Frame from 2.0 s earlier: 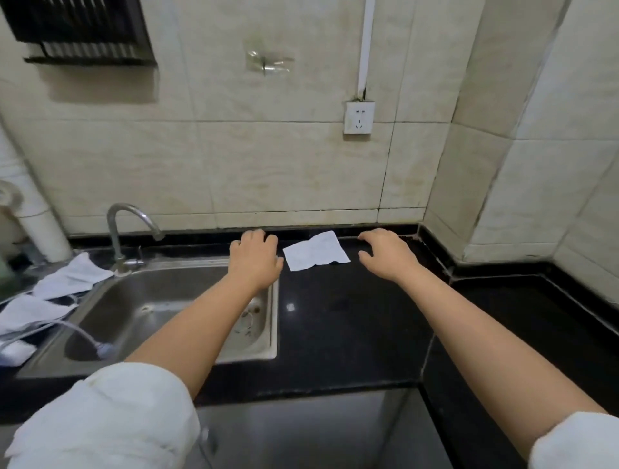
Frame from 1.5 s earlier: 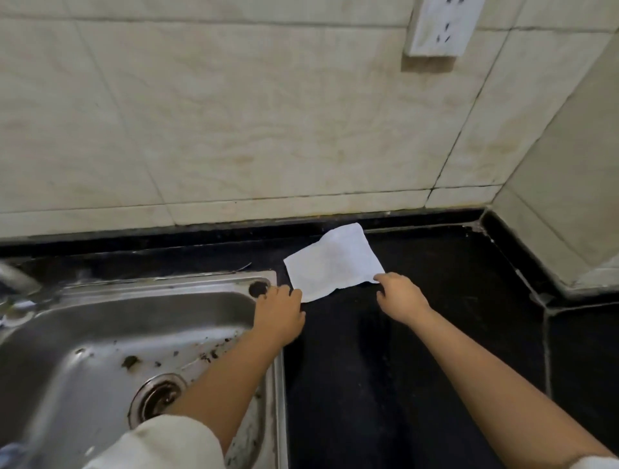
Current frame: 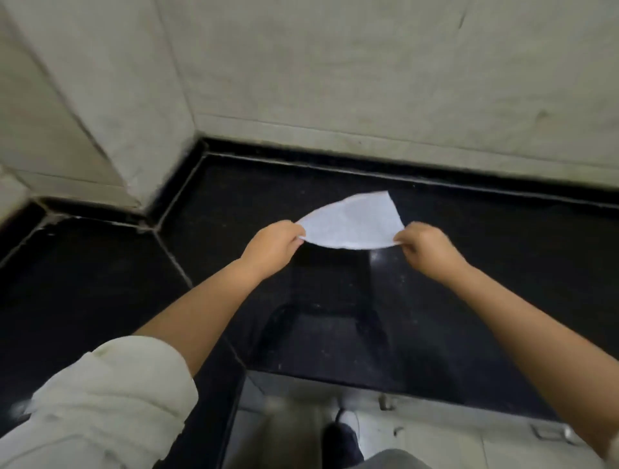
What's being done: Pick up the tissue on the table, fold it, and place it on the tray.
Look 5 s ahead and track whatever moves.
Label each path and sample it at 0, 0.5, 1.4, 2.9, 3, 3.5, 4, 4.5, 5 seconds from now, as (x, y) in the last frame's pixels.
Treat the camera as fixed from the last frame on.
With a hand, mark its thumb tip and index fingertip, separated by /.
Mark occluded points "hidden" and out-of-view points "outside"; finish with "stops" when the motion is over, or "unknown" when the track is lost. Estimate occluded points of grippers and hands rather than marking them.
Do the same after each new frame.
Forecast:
white tissue: (354, 223) (365, 294) (360, 293) (364, 284) (363, 284) (368, 285) (350, 275) (336, 269) (331, 271)
left hand: (300, 237)/(298, 241) (321, 272)/(315, 280) (318, 260)/(314, 260) (348, 281)/(339, 255) (347, 281)/(340, 255) (348, 280)/(340, 255) (322, 266)/(313, 247) (279, 270)/(278, 251) (286, 275)/(288, 261)
right hand: (410, 248)/(399, 247) (418, 281)/(410, 285) (405, 276)/(403, 280) (412, 302)/(416, 307) (412, 305)/(414, 306) (411, 298)/(413, 300) (386, 262)/(385, 264) (328, 289)/(323, 285) (327, 301)/(323, 295)

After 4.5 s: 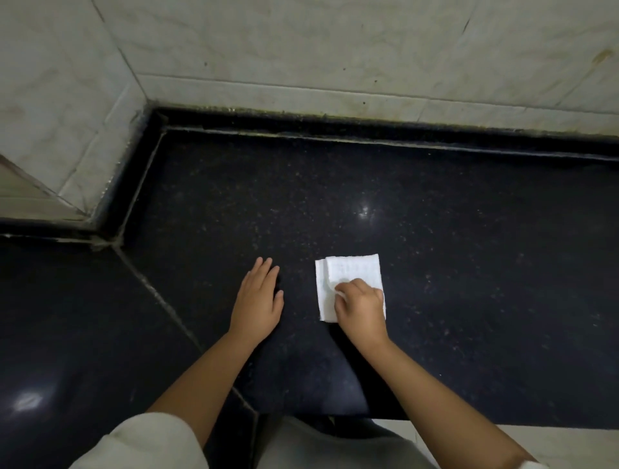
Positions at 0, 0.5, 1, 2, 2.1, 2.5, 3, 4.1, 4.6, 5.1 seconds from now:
white tissue: (349, 278) (344, 283) (347, 283) outside outside outside outside outside outside hidden
left hand: (280, 283)/(274, 258) (289, 289)/(288, 269) (340, 346)/(332, 322) outside outside outside outside outside outside unknown
right hand: (342, 302)/(335, 299) (343, 321)/(336, 310) (379, 308)/(371, 307) outside outside unknown

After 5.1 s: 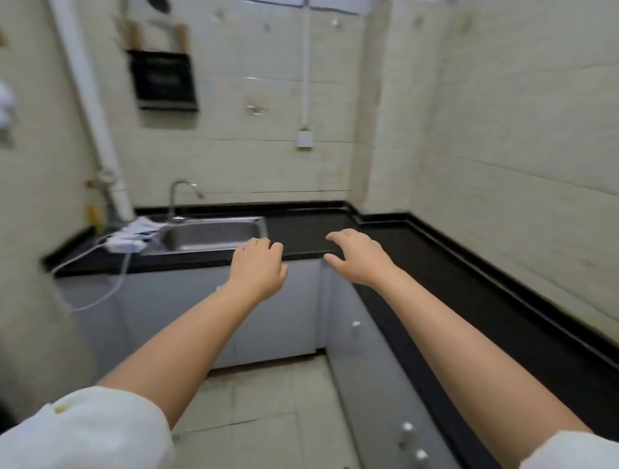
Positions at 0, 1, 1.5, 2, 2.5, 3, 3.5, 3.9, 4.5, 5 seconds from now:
white tissue: (130, 235) (130, 235) (130, 235) (126, 233) (137, 204) (240, 201) (354, 214) (381, 248) (385, 272) (386, 273)
left hand: (285, 259)/(276, 246) (90, 211)/(82, 207) (117, 228)/(114, 229) (132, 237)/(131, 241) (120, 203)/(121, 206) (227, 192)/(228, 196) (350, 203)/(349, 206) (361, 249)/(361, 251) (385, 258)/(384, 262) (385, 261)/(384, 264)
right hand: (326, 252)/(326, 232) (136, 201)/(137, 199) (155, 226)/(149, 228) (154, 237)/(150, 239) (157, 192)/(159, 197) (268, 192)/(267, 194) (389, 217)/(387, 219) (395, 275)/(392, 272) (413, 286)/(413, 290) (415, 288)/(413, 292)

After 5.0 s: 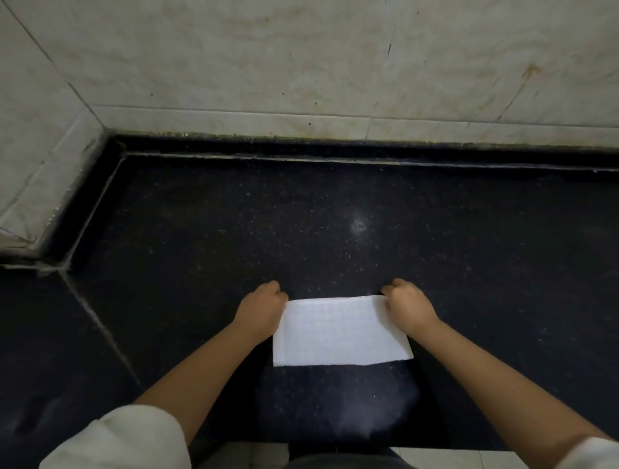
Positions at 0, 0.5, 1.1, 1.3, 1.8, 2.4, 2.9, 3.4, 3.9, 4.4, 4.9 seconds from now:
white tissue: (339, 331) (357, 291) (361, 315) (359, 314) (317, 308) (316, 313) (417, 339) outside outside hidden outside
left hand: (281, 298)/(279, 300) (295, 319)/(287, 323) (337, 312)/(312, 279) (336, 309)/(312, 277) (257, 317)/(234, 293) (311, 357)/(304, 339) (383, 358)/(377, 365) outside outside outside outside
right hand: (394, 295)/(388, 297) (419, 326)/(417, 323) (408, 326)/(424, 328) (412, 325)/(415, 328) (301, 343)/(297, 339) (355, 355)/(340, 351) (449, 350)/(433, 340) outside unknown

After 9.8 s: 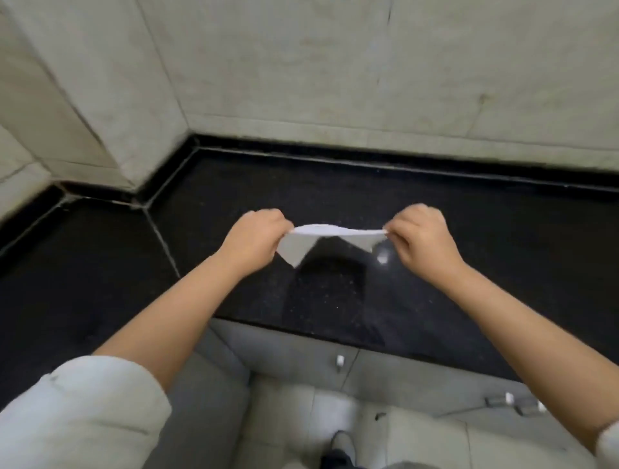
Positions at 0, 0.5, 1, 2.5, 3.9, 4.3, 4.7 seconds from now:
white tissue: (331, 237) (362, 288) (362, 287) (331, 244) outside outside outside
left hand: (272, 243)/(281, 242) (312, 272)/(314, 274) (319, 254)/(320, 256) (293, 245)/(288, 237) outside outside outside
right hand: (392, 232)/(390, 239) (416, 281)/(411, 285) (411, 273)/(406, 272) (298, 266)/(307, 261) outside unknown

